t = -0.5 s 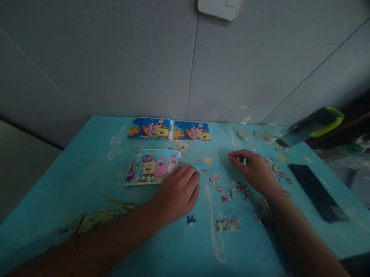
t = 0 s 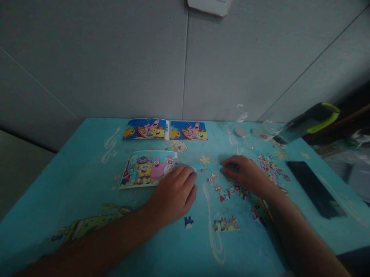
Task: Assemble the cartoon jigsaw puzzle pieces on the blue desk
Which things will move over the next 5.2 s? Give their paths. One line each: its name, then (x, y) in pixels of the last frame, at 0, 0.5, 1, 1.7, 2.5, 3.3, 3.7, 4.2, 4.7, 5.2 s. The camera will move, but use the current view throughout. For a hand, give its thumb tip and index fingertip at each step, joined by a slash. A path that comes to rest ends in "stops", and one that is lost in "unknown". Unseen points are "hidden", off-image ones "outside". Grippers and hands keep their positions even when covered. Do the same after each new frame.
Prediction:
light blue puzzle piece: (220, 167) (219, 165) (215, 165) (213, 165) (212, 165) (216, 165) (217, 164) (217, 163) (217, 164) (226, 163)
right hand: (224, 170)/(222, 165) (224, 166)/(223, 166) (221, 164)/(217, 162) (225, 162)/(219, 160) (218, 167)/(211, 162) (219, 166)/(217, 164) (221, 164)/(218, 164) (221, 164)/(219, 163) (222, 164)/(219, 163) (232, 162)/(225, 159)

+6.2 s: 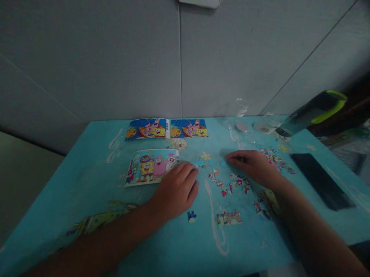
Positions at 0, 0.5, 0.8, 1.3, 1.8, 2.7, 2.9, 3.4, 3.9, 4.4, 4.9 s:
light blue puzzle piece: (223, 163) (222, 163) (220, 163) (214, 161) stops
right hand: (231, 161)/(226, 159) (226, 166)/(224, 163) (225, 164)/(223, 162) (220, 161)/(216, 160) (218, 161)/(215, 160) (234, 150)/(230, 149) (239, 148)/(236, 146) stops

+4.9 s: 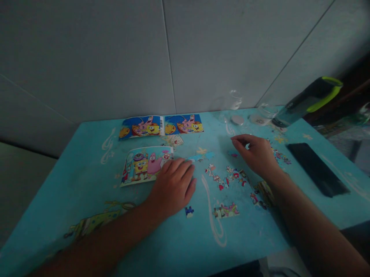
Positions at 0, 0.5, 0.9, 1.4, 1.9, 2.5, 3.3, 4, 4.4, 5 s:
left hand: (195, 180)/(197, 169) (208, 204)/(201, 180) (202, 191)/(192, 166) (200, 186)/(192, 165) (199, 186)/(191, 166) (189, 178)/(192, 166) (191, 179)/(192, 166) stops
right hand: (236, 142)/(232, 141) (232, 144)/(230, 142) (231, 145)/(228, 144) (229, 150)/(220, 148) (230, 151)/(220, 149) (232, 148)/(223, 146) (238, 143)/(229, 141) (237, 145)/(228, 142) (236, 146)/(228, 144) (241, 144)/(236, 141)

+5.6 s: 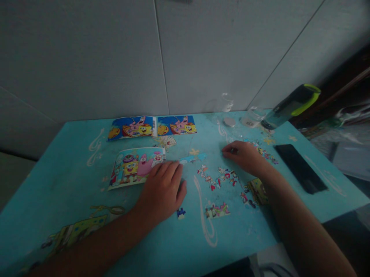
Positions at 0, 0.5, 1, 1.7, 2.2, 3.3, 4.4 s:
right hand: (226, 154)/(224, 153) (224, 156)/(222, 153) (222, 154)/(217, 153) (221, 153)/(217, 153) (221, 153)/(217, 153) (222, 152)/(218, 152) (231, 148)/(222, 150)

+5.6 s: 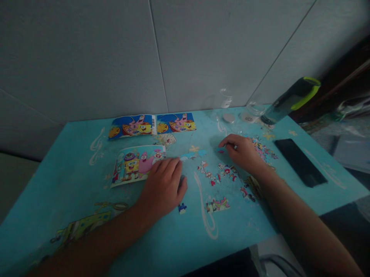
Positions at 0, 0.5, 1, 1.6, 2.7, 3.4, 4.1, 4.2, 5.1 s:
right hand: (229, 145)/(220, 148) (226, 148)/(218, 150) (226, 148)/(217, 150) (226, 149)/(217, 150) (214, 157)/(199, 153) (223, 151)/(208, 148) (219, 153)/(207, 153) (219, 153)/(207, 153) (219, 151)/(210, 151)

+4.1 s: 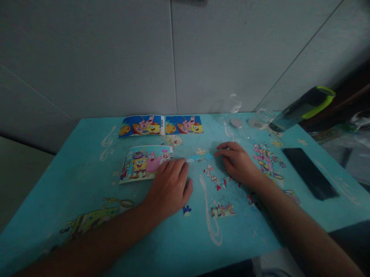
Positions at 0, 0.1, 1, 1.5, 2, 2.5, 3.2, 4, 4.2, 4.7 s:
pink and blue puzzle piece: hidden hidden hidden hidden hidden (228, 156) (225, 154) (219, 168) (218, 169) (214, 171)
left hand: (190, 179)/(191, 166) (190, 179)/(190, 167) (192, 179)/(192, 165) (188, 179)/(198, 169) (182, 197)/(187, 191) (177, 208)/(189, 202) (178, 242)/(187, 239) (173, 238)/(183, 234) (174, 237)/(185, 232) (180, 226)/(186, 224)
right hand: (225, 158)/(214, 156) (225, 158)/(214, 157) (226, 156)/(216, 155) (227, 152)/(218, 153) (231, 150)/(221, 150) (236, 150)/(225, 150) (232, 153)/(223, 152) (221, 172)/(221, 171) (223, 172)/(222, 172) (218, 175)/(217, 175)

